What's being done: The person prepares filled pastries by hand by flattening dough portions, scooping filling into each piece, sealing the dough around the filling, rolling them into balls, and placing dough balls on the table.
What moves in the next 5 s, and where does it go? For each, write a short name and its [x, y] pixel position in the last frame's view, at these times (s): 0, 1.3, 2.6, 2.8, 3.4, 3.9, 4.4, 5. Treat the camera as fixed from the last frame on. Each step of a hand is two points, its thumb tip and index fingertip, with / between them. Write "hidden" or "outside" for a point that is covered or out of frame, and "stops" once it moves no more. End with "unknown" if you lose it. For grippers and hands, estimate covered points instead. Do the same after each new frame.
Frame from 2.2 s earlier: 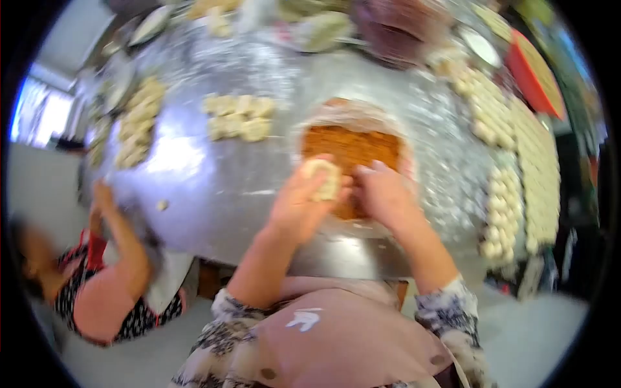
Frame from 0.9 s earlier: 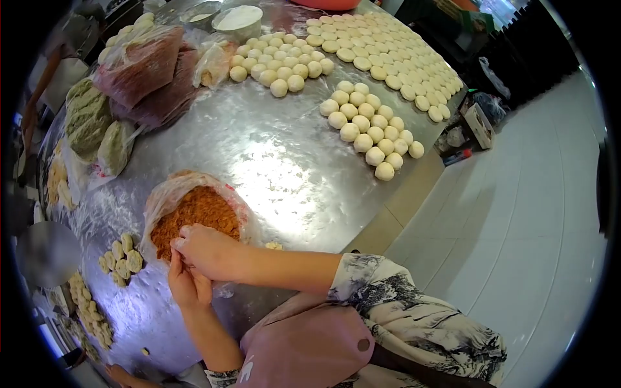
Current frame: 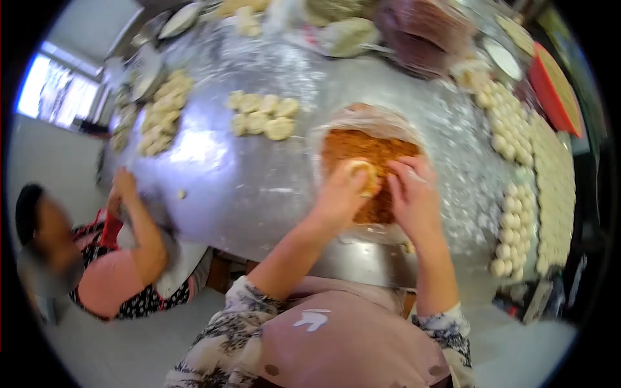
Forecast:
pale dough piece: [362, 178] [386, 173] [381, 188] hidden hidden hidden [367, 185] [382, 195]
left hand: [363, 171]/[369, 163] [378, 175]/[392, 157] [370, 172]/[392, 170] [379, 173]/[394, 167] [383, 187]/[379, 152] [365, 178]/[398, 166] [317, 151]/[355, 165] [367, 182]/[399, 163]
right hand: [393, 177]/[394, 165] [411, 160]/[387, 157] [402, 172]/[388, 164] [397, 175]/[396, 168] [407, 167]/[387, 169] [383, 171]/[395, 145] [373, 191]/[385, 162] [393, 185]/[377, 183]

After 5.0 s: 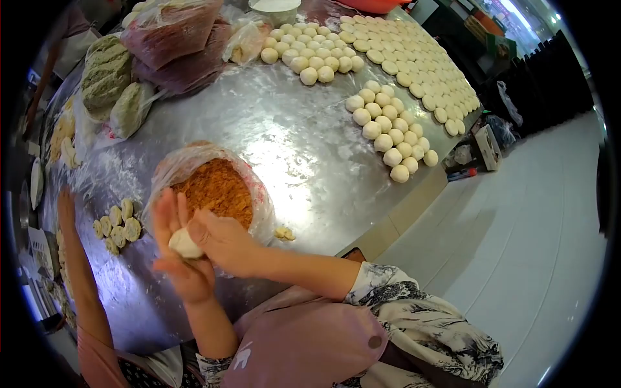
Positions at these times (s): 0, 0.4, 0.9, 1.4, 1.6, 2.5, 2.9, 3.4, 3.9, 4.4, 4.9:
pale dough piece: [186, 242] [189, 245] [199, 244] [217, 237] [209, 236] [214, 237] [211, 241] [211, 237] [212, 239] [220, 239] [219, 232]
left hand: [152, 253]/[177, 207] [152, 248]/[183, 223] [161, 248]/[189, 226] [167, 244]/[197, 223] [163, 260]/[170, 198] [166, 240]/[190, 213] [170, 235]/[201, 224] [164, 242]/[190, 212] [165, 235]/[195, 220] [178, 235]/[209, 229] [180, 228]/[209, 221]
right hand: [186, 229]/[190, 228] [186, 235]/[194, 239] [188, 241]/[192, 239] [198, 237]/[194, 233] [202, 222]/[197, 227] [203, 228]/[201, 232] [199, 232]/[187, 233] [199, 231]/[196, 229] [200, 228]/[198, 233] [203, 238]/[197, 237] [202, 229]/[201, 234]

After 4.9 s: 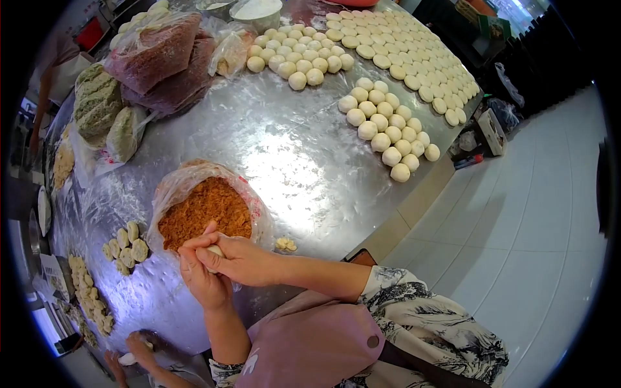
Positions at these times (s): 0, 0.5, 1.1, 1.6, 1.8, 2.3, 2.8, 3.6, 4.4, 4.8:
pale dough piece: [213, 255] [214, 255] [336, 115] stops
pale dough piece: [122, 267] [122, 267] [122, 267] [122, 267] [122, 267] [122, 267] [123, 267] [153, 291] [189, 316] [189, 316]
pale dough piece: [127, 257] [127, 257] [127, 257] [127, 257] [127, 257] [127, 257] [127, 257] [147, 284] [179, 303] [179, 303]
left hand: [179, 251]/[207, 242] [178, 250]/[207, 244] [182, 259]/[192, 239] [188, 262]/[197, 251] [185, 266]/[193, 255] [140, 279]/[132, 275] [137, 272]/[115, 259] [159, 289]/[142, 281] [193, 313]/[161, 305] [193, 314]/[162, 307]
right hand: [199, 252]/[201, 254] [198, 252]/[203, 256] [330, 124]/[340, 104] [334, 119]/[335, 103] [333, 121]/[335, 104] [324, 148]/[324, 123] [178, 237]/[164, 211] [155, 283]/[144, 270] [138, 251]/[117, 221] [128, 247]/[116, 229]

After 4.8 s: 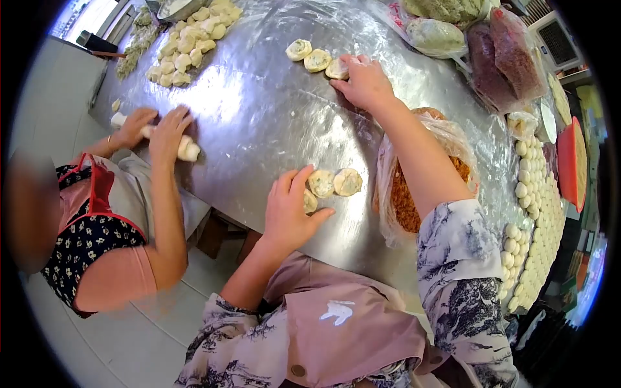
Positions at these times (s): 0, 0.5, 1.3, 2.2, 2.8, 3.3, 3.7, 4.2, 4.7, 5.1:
pale dough piece: [308, 201] [307, 201] [302, 203] [302, 203] [302, 203] [302, 203] [302, 203] [305, 202] [410, 212] [428, 202]
pale dough disc: [337, 69] [326, 103] [320, 160] stops
pale dough disc: [351, 91] [342, 105] [347, 159] stops
pale dough disc: [299, 49] [299, 49] hidden [334, 20] [352, 27] [366, 33] [377, 39] stops
pale dough disc: [317, 60] [317, 60] [317, 59] [318, 33] [335, 19] [354, 36] [371, 53] stops
left hand: [325, 211]/[309, 168] [325, 212]/[306, 167] [318, 80]/[308, 39] [307, 32]/[326, 28] [348, 22]/[319, 15] [396, 45]/[364, 32] [303, 110]/[278, 92] [306, 205]/[298, 197] [414, 203]/[426, 195] [437, 197]/[442, 187]
right hand: [335, 82]/[346, 57] [335, 116]/[332, 92] [411, 190]/[418, 151] [468, 232]/[476, 217] [465, 248]/[476, 231] [461, 245]/[471, 227] [456, 256]/[466, 238] [446, 246]/[457, 228] [417, 216]/[434, 203] [429, 216]/[428, 210]

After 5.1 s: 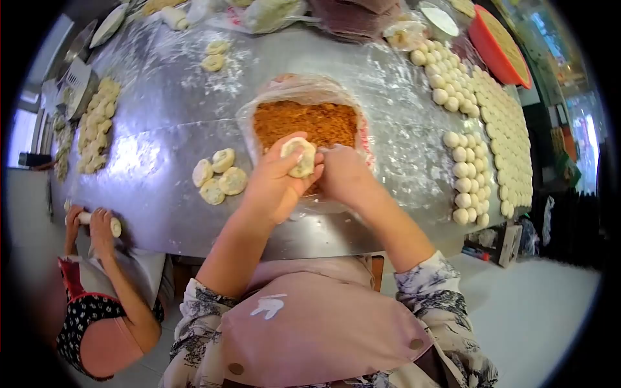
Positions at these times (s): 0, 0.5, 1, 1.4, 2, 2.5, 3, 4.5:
pale dough piece: [298, 157] [303, 158] [302, 152] [302, 151] [317, 162] [321, 159] [326, 156] [327, 183]
left hand: [296, 146]/[304, 135] [291, 139]/[310, 129] [295, 140]/[306, 134] [298, 137]/[313, 132] [307, 154]/[330, 141] [319, 153]/[326, 140] [321, 158]/[331, 144] [335, 182]/[330, 180]
right hand: [323, 170]/[321, 166] [315, 162]/[309, 142] [327, 142]/[325, 131] [317, 166]/[333, 123] [301, 183]/[316, 138] [315, 151]/[312, 145] [336, 148]/[324, 125] [332, 178]/[336, 167]

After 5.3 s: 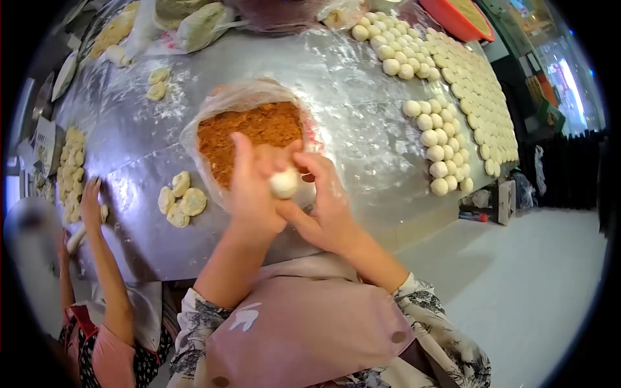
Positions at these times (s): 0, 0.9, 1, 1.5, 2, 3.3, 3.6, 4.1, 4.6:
pale dough piece: [284, 182] [414, 128] [413, 126] stops
pale dough piece: [179, 214] [179, 214] [179, 214] [179, 214] [174, 232] [249, 164] [243, 160] [244, 163] [253, 166]
left hand: [231, 135]/[261, 168] [227, 175]/[246, 163] [221, 185]/[235, 172] [171, 222]/[153, 218] [170, 230]/[169, 218] [242, 150]/[258, 138] [223, 149]/[237, 137] [244, 154]/[259, 142] [244, 154]/[260, 138]
right hand: [292, 194]/[303, 157] [413, 133]/[420, 117] [413, 132]/[421, 118] [402, 125]/[417, 109] [257, 179]/[269, 138] [256, 161]/[250, 145] [259, 146]/[257, 116] [236, 168]/[245, 130] [242, 187]/[243, 132]

